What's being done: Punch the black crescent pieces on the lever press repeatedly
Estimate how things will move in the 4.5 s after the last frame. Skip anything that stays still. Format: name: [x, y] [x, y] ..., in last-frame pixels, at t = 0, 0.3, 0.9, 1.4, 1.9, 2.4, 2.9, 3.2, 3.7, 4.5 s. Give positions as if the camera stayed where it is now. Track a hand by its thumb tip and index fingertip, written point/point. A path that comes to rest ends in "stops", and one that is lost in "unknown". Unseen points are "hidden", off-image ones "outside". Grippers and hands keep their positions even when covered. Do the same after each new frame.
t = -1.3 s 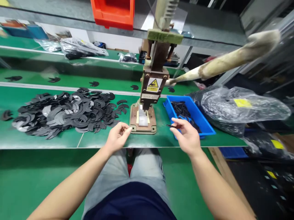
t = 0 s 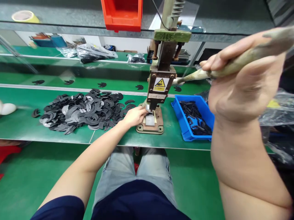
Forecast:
cream press lever: [232, 67] [186, 107] [185, 107] [185, 107] [186, 107] [185, 106] [185, 104] [184, 105] [184, 105] [182, 106]
dark crescent piece: hidden hidden [131, 102] [136, 106] [146, 112] [146, 114] hidden hidden hidden hidden
dark crescent piece: hidden hidden hidden hidden hidden hidden [132, 105] [134, 105] [132, 107] [143, 110]
left hand: [145, 114]/[149, 114] [146, 115]/[150, 115] [133, 103]/[130, 98] [139, 99]/[138, 104] [148, 111]/[145, 114] [151, 113]/[149, 114] [129, 104]/[129, 101] [133, 107]/[132, 104] [130, 107]/[134, 104] [148, 111]/[143, 113]
right hand: outside/[229, 43] [185, 124]/[187, 130] [183, 128]/[184, 133] [183, 128]/[184, 132] [182, 128]/[184, 133] stops

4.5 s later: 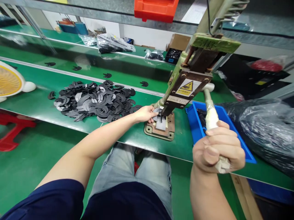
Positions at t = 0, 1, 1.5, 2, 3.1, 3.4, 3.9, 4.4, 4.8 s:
cream press lever: [212, 119] [212, 118] outside stops
thin black plastic clip: [161, 117] [161, 118] [158, 119] [161, 139] [163, 142] [173, 136] hidden hidden hidden
dark crescent piece: hidden [156, 116] [152, 120] [152, 137] [157, 145] [166, 137] hidden hidden hidden
dark crescent piece: [156, 112] [156, 113] [152, 118] [153, 134] [159, 138] [166, 133] hidden hidden hidden
left hand: [160, 114]/[155, 115] [160, 115]/[157, 116] [157, 118]/[150, 119] [160, 138]/[151, 137] [162, 140]/[155, 136] [156, 134]/[150, 134] [143, 130]/[140, 133] stops
right hand: [209, 145]/[210, 150] [212, 148]/[208, 148] [213, 114]/[236, 101] [155, 137]/[157, 137] [162, 146]/[160, 143] [176, 139]/[173, 134] unknown

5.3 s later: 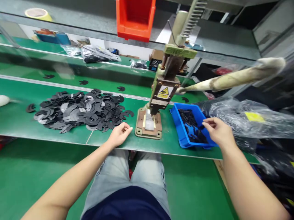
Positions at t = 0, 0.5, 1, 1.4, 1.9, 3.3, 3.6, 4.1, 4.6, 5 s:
cream press lever: [225, 81] [225, 81] [225, 81] [225, 81] [225, 81] [186, 113] stops
thin black plastic clip: [205, 125] [203, 128] [162, 138] [153, 142] [153, 136] hidden hidden hidden hidden hidden
dark crescent piece: hidden hidden hidden hidden hidden [122, 97] [127, 100] [134, 104] [144, 113] [147, 116]
left hand: [132, 129]/[129, 131] [152, 136]/[149, 138] [162, 141]/[165, 137] [153, 145]/[155, 141] [149, 136]/[150, 135] [125, 98]/[119, 94] [128, 102]/[127, 99] [133, 108]/[135, 105] [144, 116]/[142, 117] [149, 116]/[145, 116]
right hand: [202, 124]/[205, 122] [199, 126]/[202, 126] [168, 137]/[166, 136] [158, 144]/[157, 141] [161, 139]/[160, 134] [182, 136]/[182, 137] [184, 136]/[183, 140] stops

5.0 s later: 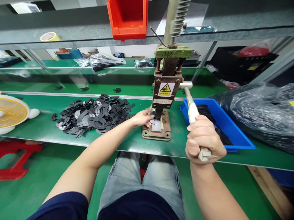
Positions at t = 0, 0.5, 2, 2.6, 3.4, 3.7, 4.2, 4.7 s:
cream press lever: [193, 112] [193, 112] [193, 113] [190, 111] [189, 112] [192, 106] [222, 71] [222, 71]
thin black plastic clip: hidden hidden [155, 119] [155, 119] [155, 119] [155, 119] [150, 127] [152, 138]
dark crescent piece: [152, 116] [152, 118] hidden hidden hidden [148, 120] [139, 131] [143, 141]
dark crescent piece: hidden hidden [144, 116] [145, 118] [148, 115] [148, 117] [139, 129] [143, 139]
left hand: [155, 116]/[151, 116] [157, 118]/[155, 118] [143, 120]/[145, 118] [152, 115]/[147, 118] [154, 115]/[149, 118] [154, 115]/[150, 119] [147, 124]/[141, 129] [152, 133]/[144, 136]
right hand: [189, 137]/[192, 143] [188, 137]/[193, 143] [187, 136]/[192, 142] [189, 137]/[193, 142] [190, 137]/[195, 143] [204, 130]/[206, 127] [154, 135]/[157, 127] [152, 141]/[152, 138]

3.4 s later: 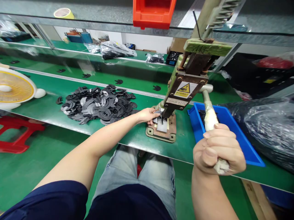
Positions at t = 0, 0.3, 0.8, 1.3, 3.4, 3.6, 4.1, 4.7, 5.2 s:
cream press lever: [211, 120] [223, 115] [276, 79] stops
thin black plastic clip: [162, 120] [162, 119] [159, 127] [159, 139] hidden hidden hidden hidden hidden
dark crescent piece: hidden [157, 119] [151, 129] [153, 140] hidden hidden [214, 102] stops
dark crescent piece: [157, 114] [157, 116] [151, 127] [153, 138] hidden hidden [214, 102] stops
thin black plastic clip: hidden hidden hidden hidden hidden hidden [223, 136] [160, 151] [161, 150]
left hand: [162, 115]/[156, 116] [161, 114]/[157, 118] [157, 124]/[149, 127] [161, 134]/[151, 135] [148, 134]/[144, 136] [149, 134]/[145, 135] [148, 132]/[144, 133] [158, 156]/[161, 148] [162, 152]/[156, 152]
right hand: [209, 147]/[211, 153] [237, 144]/[235, 141] [162, 136]/[166, 128] [158, 141]/[158, 138] [217, 118]/[219, 117] [212, 144]/[217, 140] [221, 137]/[223, 136] [165, 155]/[169, 140] [164, 157]/[164, 144]

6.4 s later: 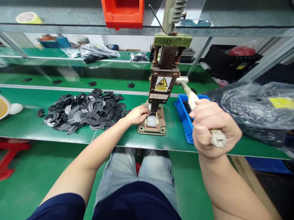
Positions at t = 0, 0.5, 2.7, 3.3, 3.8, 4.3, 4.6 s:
cream press lever: [195, 103] [187, 106] hidden hidden [190, 105] stops
dark crescent piece: hidden hidden [125, 94] [131, 93] [136, 95] [140, 109] [145, 108]
left hand: [149, 114]/[151, 115] [138, 108]/[141, 106] [122, 100]/[121, 98] [130, 96]/[130, 93] [134, 97]/[132, 97] [144, 114]/[135, 112] [147, 109]/[141, 110]
right hand: [195, 125]/[199, 130] [184, 132]/[188, 136] unknown

